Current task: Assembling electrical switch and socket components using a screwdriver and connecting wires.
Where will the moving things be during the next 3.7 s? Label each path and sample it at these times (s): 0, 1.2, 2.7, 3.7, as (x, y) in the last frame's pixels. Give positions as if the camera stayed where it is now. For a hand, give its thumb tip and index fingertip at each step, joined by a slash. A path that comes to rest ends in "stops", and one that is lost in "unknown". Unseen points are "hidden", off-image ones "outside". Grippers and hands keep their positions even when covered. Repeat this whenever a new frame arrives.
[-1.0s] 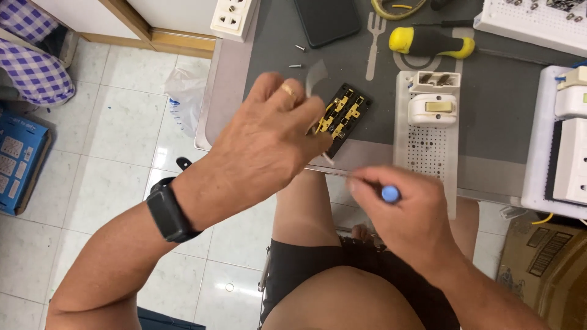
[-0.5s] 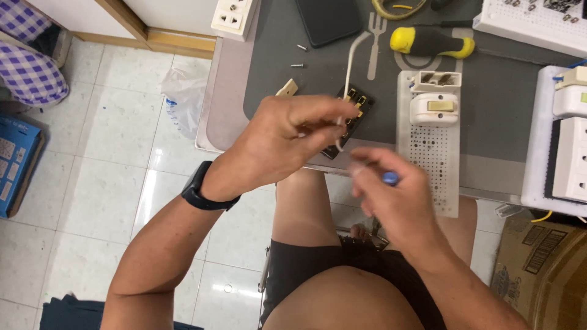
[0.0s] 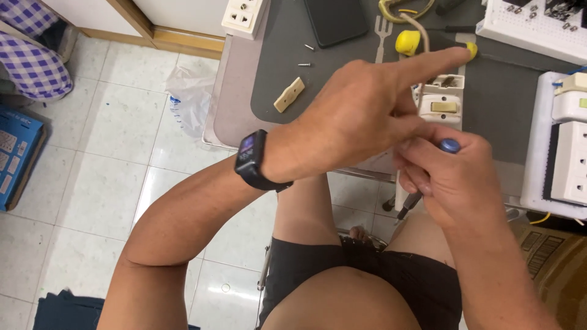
white wire: (423, 82) (376, 177) (385, 178) (401, 123)
slim screwdriver with blue cap: (425, 182) (357, 206) (352, 213) (375, 175)
white perforated board with switch: (437, 124) (437, 124) (437, 124) (449, 146)
left hand: (413, 116)/(461, 50) (339, 117)/(349, 114) (336, 136)/(352, 126) (333, 137)/(353, 127)
right hand: (398, 143)/(406, 157) (348, 161)/(339, 161) (361, 156)/(347, 158) (368, 116)/(358, 125)

